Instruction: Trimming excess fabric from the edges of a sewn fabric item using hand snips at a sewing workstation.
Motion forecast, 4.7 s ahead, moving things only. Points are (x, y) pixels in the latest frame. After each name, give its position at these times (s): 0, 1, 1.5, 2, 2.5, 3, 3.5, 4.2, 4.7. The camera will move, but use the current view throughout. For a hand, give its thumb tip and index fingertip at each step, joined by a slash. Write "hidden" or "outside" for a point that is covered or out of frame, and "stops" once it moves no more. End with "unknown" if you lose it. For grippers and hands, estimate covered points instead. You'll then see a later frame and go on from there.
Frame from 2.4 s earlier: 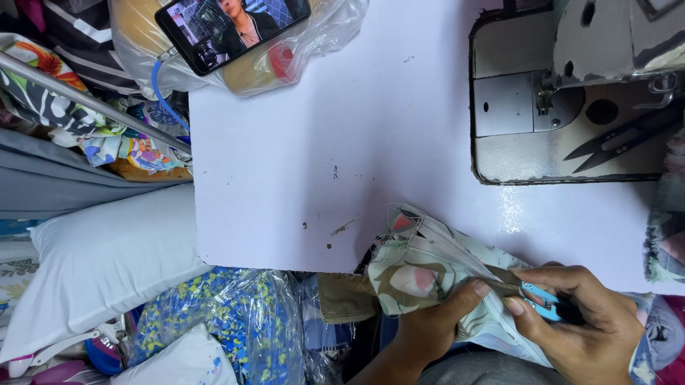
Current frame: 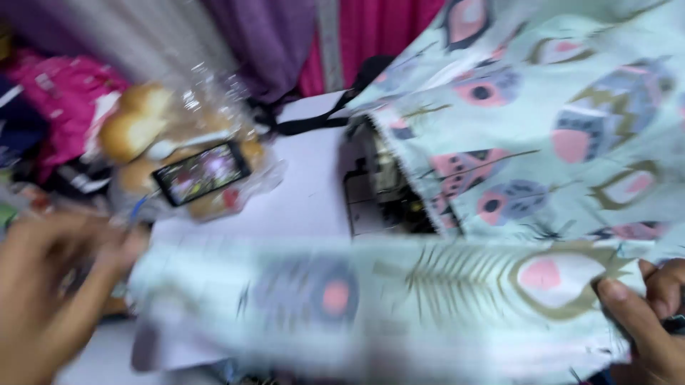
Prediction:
blue thread snips: (674, 324) (492, 316) (483, 305) (491, 323) (474, 316) (470, 317) (471, 326) stops
feather-print fabric piece with zipper: (385, 305) (335, 289) (331, 284) (324, 285) stops
left hand: (146, 217)/(129, 201) (415, 357)/(407, 317) (444, 319)/(438, 296) (427, 315)/(419, 308) (428, 316)/(423, 307) (411, 293)/(423, 305) (414, 295)/(426, 306) (432, 330)/(436, 286) (425, 320)/(437, 287)
right hand: (602, 278)/(652, 317) (479, 305)/(484, 299) (478, 315)/(473, 295) (478, 333)/(490, 315) (464, 329)/(475, 305) (459, 328)/(470, 308) (458, 335)/(466, 316) (459, 331)/(468, 312) (454, 330)/(464, 313)

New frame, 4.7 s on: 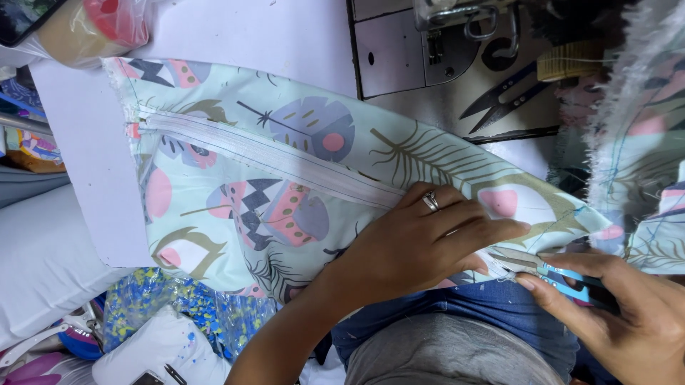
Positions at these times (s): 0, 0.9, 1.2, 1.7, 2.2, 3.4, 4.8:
blue thread snips: (552, 275) (547, 276) (540, 274) (535, 276) (541, 273) (531, 270) (546, 285)
feather-print fabric piece with zipper: (316, 192) (316, 190) (314, 190) (316, 191) (313, 189) (307, 184) (322, 205)
left hand: (479, 253)/(520, 223) (482, 240)/(518, 217) (476, 225)/(515, 214) (486, 234)/(515, 215) (483, 236)/(494, 214) (435, 210)/(425, 227) (464, 258)/(462, 277)
right hand: (525, 277)/(553, 257) (517, 282)/(568, 272) (516, 277)/(569, 291) (507, 277)/(560, 294) (518, 265)/(560, 289) (505, 280)/(536, 248) (533, 297)/(552, 287)

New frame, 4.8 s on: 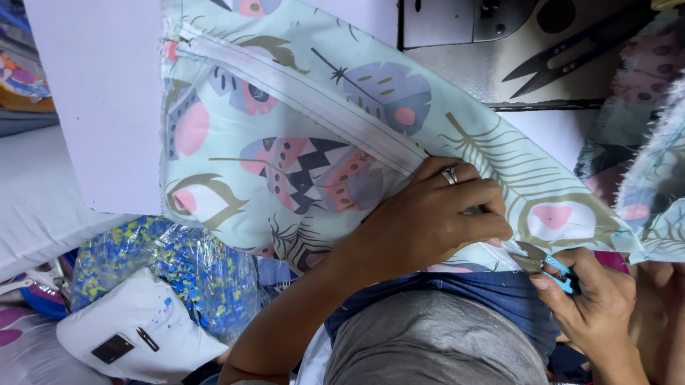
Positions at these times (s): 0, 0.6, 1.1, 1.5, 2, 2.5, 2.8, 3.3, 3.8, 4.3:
blue thread snips: (550, 267) (550, 266) (549, 269) (551, 269) (547, 272) (541, 269) (541, 268) (539, 265) (535, 262) (531, 259)
left hand: (497, 220)/(494, 238) (501, 226)/(495, 238) (502, 226)/(499, 236) (500, 225)/(508, 230) (477, 200)/(516, 201) (486, 219)/(515, 198) (486, 220)/(515, 196) (489, 217)/(514, 197) (491, 205)/(511, 190) (489, 211)/(511, 187)
right hand: (536, 277)/(554, 269) (538, 272)/(552, 270) (534, 273)/(553, 274) (540, 270)/(552, 273) (530, 277)/(553, 278) (526, 272)/(546, 272) (528, 270)/(545, 272) (525, 266)/(543, 267) (519, 264)/(541, 265) (515, 260)/(536, 262)

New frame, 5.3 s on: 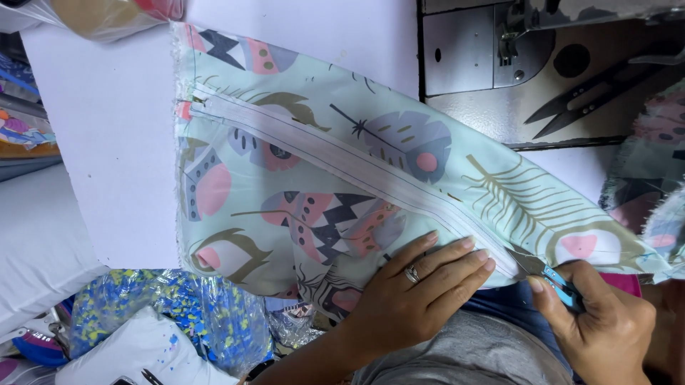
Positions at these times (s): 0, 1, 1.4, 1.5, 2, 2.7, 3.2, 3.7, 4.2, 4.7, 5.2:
blue thread snips: (551, 280) (553, 279) (555, 279) (554, 278) (557, 276) (558, 278) (528, 274) (533, 279) (542, 276) (551, 277) (552, 276)
feather-print fabric piece with zipper: (375, 203) (367, 197) (366, 197) (367, 197) (367, 197) (369, 197) (353, 197) (365, 196) (369, 196) stops
right hand: (538, 280)/(563, 284) (534, 279)/(569, 284) (539, 281)/(568, 277) (538, 277)/(565, 272) (542, 278)/(566, 277) (544, 277)/(568, 278) (513, 279)/(539, 276) (520, 286)/(545, 278) (521, 274)/(555, 277) (536, 270)/(560, 280) (532, 275)/(561, 279)

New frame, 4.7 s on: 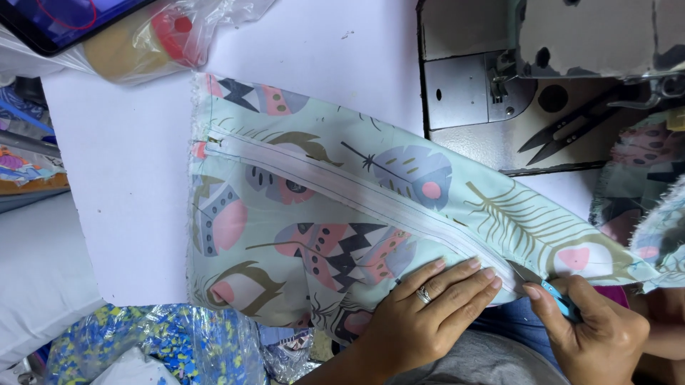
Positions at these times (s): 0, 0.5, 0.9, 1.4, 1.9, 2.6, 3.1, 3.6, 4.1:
blue thread snips: (549, 293) (549, 292) (551, 293) (550, 292) (554, 295) (546, 288) (541, 286) (543, 285) (534, 280)
left hand: (485, 296)/(499, 283) (485, 296)/(497, 281) (478, 297)/(497, 281) (480, 297)/(496, 281) (481, 297)/(496, 280) (479, 298)/(494, 282) (477, 299)/(493, 282) (471, 300)/(490, 282) (453, 290)/(469, 272)
right hand: (535, 287)/(558, 295) (531, 292)/(558, 294) (534, 291)/(553, 296) (534, 289)/(552, 295) (535, 292)/(559, 296) (528, 281)/(555, 294) (520, 282)/(554, 286) (526, 275)/(553, 286) (516, 276)/(549, 278)

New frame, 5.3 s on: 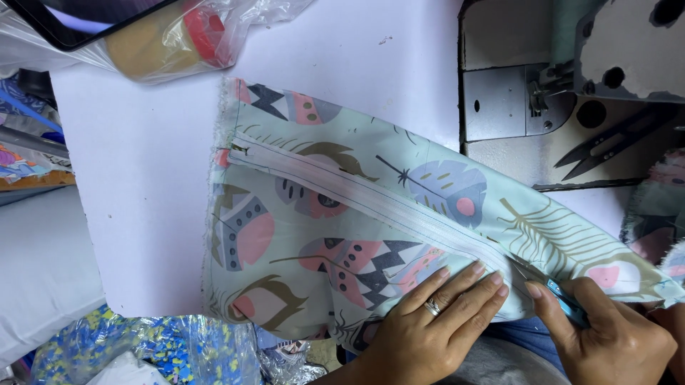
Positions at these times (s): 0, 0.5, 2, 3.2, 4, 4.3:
blue thread snips: (551, 289) (552, 292) (546, 313) (538, 310) stops
feather-print fabric piece with zipper: (404, 236) (404, 238) (422, 257) stops
left hand: (486, 313)/(506, 290) (483, 306)/(493, 278) (476, 254)/(481, 276) (477, 266)/(482, 274) (480, 268)/(479, 269) (482, 268)/(479, 269)
right hand: (536, 282)/(566, 292) (537, 285)/(570, 300) (532, 327)/(558, 309) (523, 317)/(551, 309) (521, 316)/(551, 306) (518, 314)/(549, 303)

